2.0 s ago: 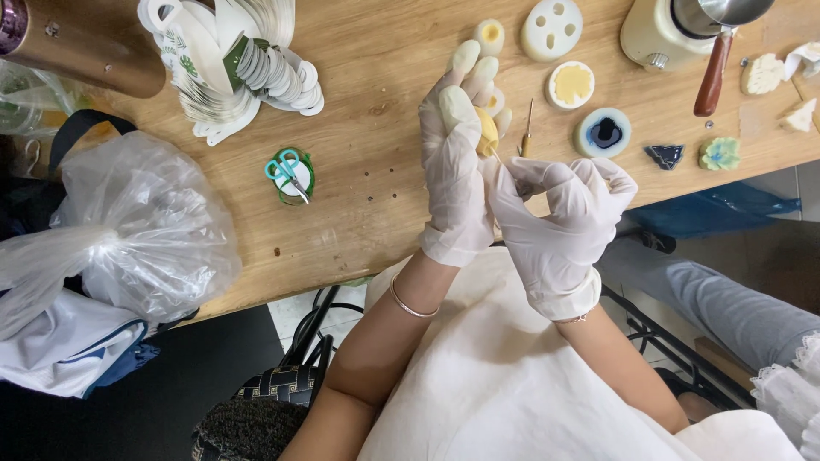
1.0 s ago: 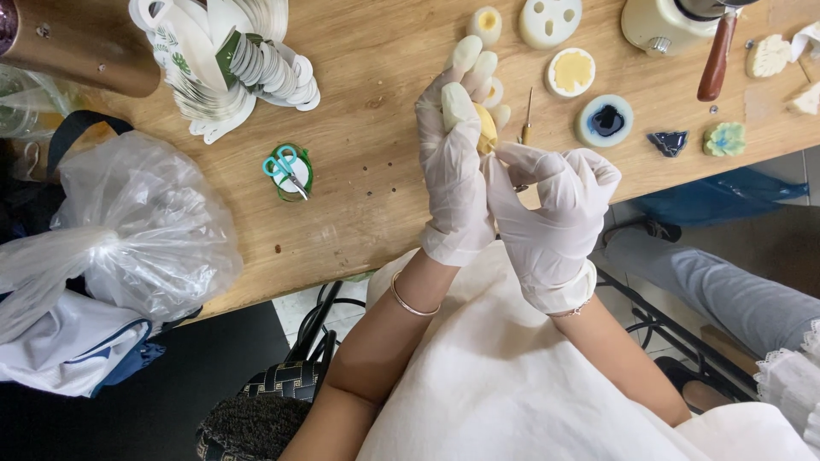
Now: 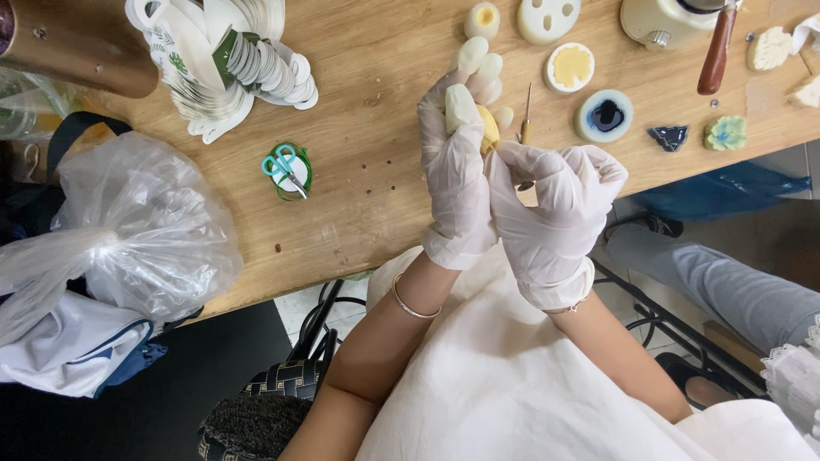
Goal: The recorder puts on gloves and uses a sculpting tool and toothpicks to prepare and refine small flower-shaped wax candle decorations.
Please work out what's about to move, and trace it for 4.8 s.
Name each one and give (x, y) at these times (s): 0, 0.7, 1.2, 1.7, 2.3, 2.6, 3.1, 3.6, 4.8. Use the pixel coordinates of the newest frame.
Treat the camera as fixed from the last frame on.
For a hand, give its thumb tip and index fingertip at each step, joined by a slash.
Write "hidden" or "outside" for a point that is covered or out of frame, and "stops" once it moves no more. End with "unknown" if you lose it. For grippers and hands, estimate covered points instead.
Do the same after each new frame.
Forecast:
yellow wax tulip bud: (488, 129) (490, 130) (493, 130) (489, 130) (492, 131) (492, 132) (480, 130) (493, 146) hidden
short white candle wick with metal tab: (493, 149) (495, 150) hidden hidden hidden hidden (491, 149) (546, 172) hidden
left hand: (459, 99)/(469, 69) (461, 101)/(468, 65) (464, 102)/(476, 75) (462, 104)/(473, 75) (468, 106)/(476, 81) (466, 105)/(474, 80) (453, 96)/(461, 66) (538, 149)/(540, 124) (599, 154)/(616, 133)
right hand: (506, 152)/(509, 162) (506, 159)/(511, 160) (505, 159)/(508, 161) (501, 158)/(504, 158) (500, 158)/(504, 161) (501, 159)/(506, 160) (503, 164)/(508, 163) (564, 160)/(556, 155) (623, 168)/(614, 169)

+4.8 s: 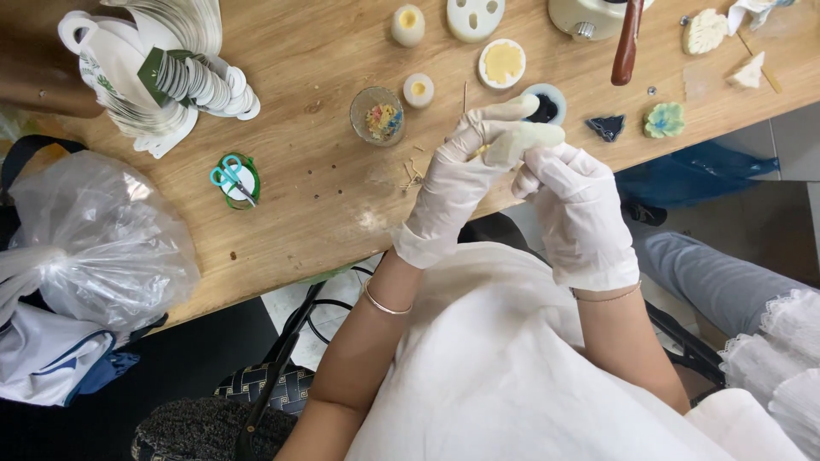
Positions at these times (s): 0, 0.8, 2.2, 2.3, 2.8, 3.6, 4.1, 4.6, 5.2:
yellow wax tulip bud: hidden hidden hidden hidden hidden hidden (422, 131) (414, 111) (422, 110)
short white candle wick with metal tab: hidden hidden (465, 127) (460, 127) (460, 128) (452, 122) (448, 110) (425, 131) (422, 130)
left hand: (513, 146)/(529, 125) (500, 104)/(512, 93) (454, 112)/(456, 93) (448, 111)/(451, 96) (443, 106)/(447, 87) (444, 105)/(444, 84) (416, 96)/(422, 72) (391, 76)/(402, 44) (402, 76)/(407, 50)
right hand: (538, 157)/(531, 160) (537, 125)/(534, 129) (469, 143)/(471, 140) (464, 142)/(472, 137) (451, 137)/(467, 109) (451, 134)/(459, 129) (464, 127)/(465, 128) (442, 144)/(445, 148) (436, 142)/(440, 152)

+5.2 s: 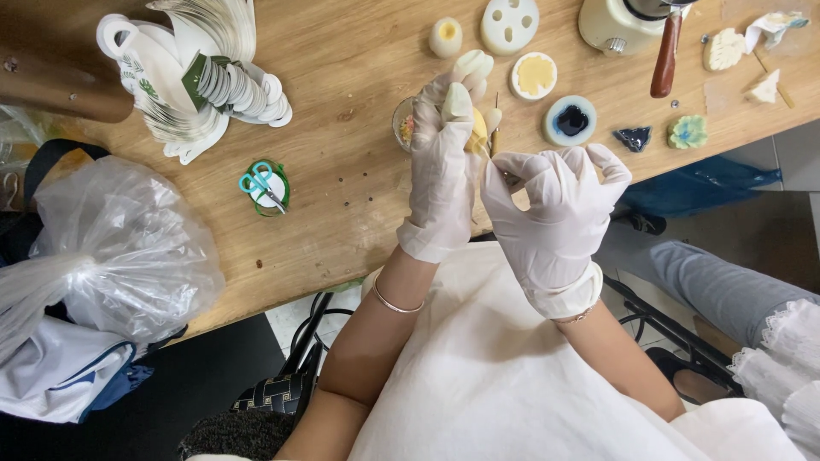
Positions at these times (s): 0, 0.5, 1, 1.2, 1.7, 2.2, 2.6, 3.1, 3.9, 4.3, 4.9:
yellow wax tulip bud: (478, 129) (477, 131) (480, 133) (481, 133) (474, 131) (473, 159) (467, 156) (463, 153) (457, 147) (456, 150) (457, 157)
short white candle wick with metal tab: (484, 151) (486, 150) (484, 149) (486, 149) (492, 149) (521, 180) hidden hidden (522, 144) (524, 150) (498, 156)
left hand: (460, 96)/(465, 70) (460, 99)/(467, 72) (463, 100)/(468, 75) (465, 102)/(467, 75) (458, 99)/(460, 69) (527, 159)/(531, 126) (515, 150)/(509, 142) (487, 145)/(480, 144) (506, 139)/(508, 123) (499, 140)/(496, 123) (492, 141)/(489, 125)
right hand: (496, 163)/(504, 175) (496, 162)/(501, 175) (490, 157)/(496, 162) (493, 156)/(495, 164) (502, 159)/(505, 169) (538, 166)/(536, 168) (524, 162)/(530, 170) (522, 157)/(509, 161) (536, 158)/(538, 141) (527, 172)/(540, 148) (508, 162)/(510, 157)

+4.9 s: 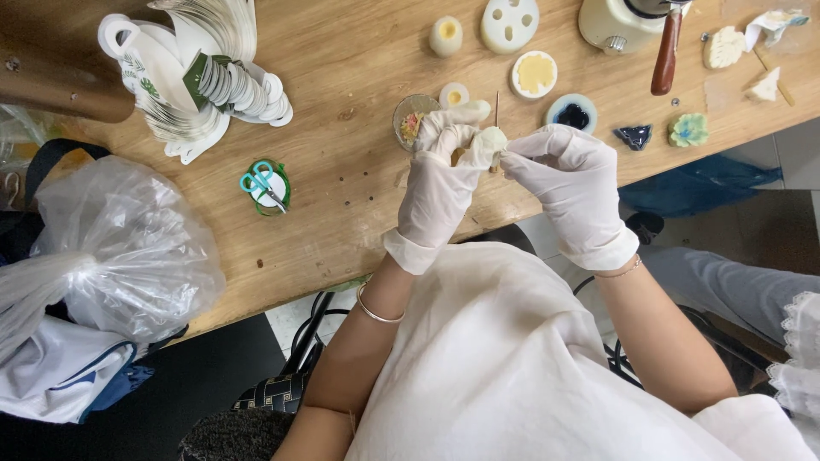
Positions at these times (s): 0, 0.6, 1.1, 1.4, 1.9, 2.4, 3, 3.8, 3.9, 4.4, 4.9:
yellow wax tulip bud: (456, 158) (456, 163) (453, 130) (457, 128) (456, 128) (461, 128) (468, 132) (471, 133) (470, 133) (452, 125) (472, 167)
short white candle wick with metal tab: (497, 156) (499, 140) (477, 154) (474, 150) (470, 150) (469, 150) hidden hidden hidden (503, 157) (559, 163)
left hand: (491, 142)/(488, 127) (467, 142)/(472, 106) (423, 88)/(457, 67) (429, 89)/(459, 71) (422, 89)/(450, 64) (441, 110)/(441, 75) (443, 109)/(453, 84) (446, 117)/(455, 87) (449, 119)/(450, 86) (407, 89)/(443, 62) (458, 128)/(503, 96)
right hand: (507, 162)/(509, 158) (513, 158)/(513, 148) (493, 164)/(497, 171) (489, 159)/(490, 167) (479, 160)/(487, 170) (483, 159)/(488, 169) (481, 159)/(487, 165) (479, 158)/(487, 165) (480, 159)/(489, 168) (509, 168)/(518, 167) (573, 168)/(566, 163)

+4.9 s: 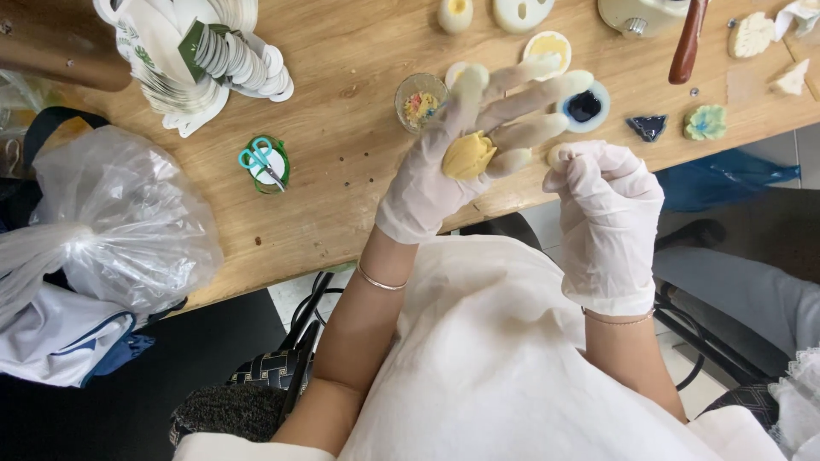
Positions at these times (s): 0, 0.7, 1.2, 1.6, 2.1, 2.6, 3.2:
yellow wax tulip bud: (469, 155) (539, 163) (590, 187) (529, 178) (470, 170) (425, 164) (425, 220)
short white candle wick with metal tab: (564, 156) (643, 200) (587, 219) (558, 228) (558, 213) (670, 148) (630, 238)
left hand: (455, 112)/(508, 79) (569, 149)/(603, 120) (639, 199)/(654, 174) (551, 228)/(553, 215) (547, 212)/(553, 199) (428, 132)/(453, 138) (441, 218)/(452, 212)
right hand: (579, 162)/(572, 156) (636, 209)/(646, 187) (630, 198)/(619, 199) (568, 231)/(561, 226) (565, 221)/(564, 207) (669, 185)/(675, 171) (634, 267)/(625, 260)

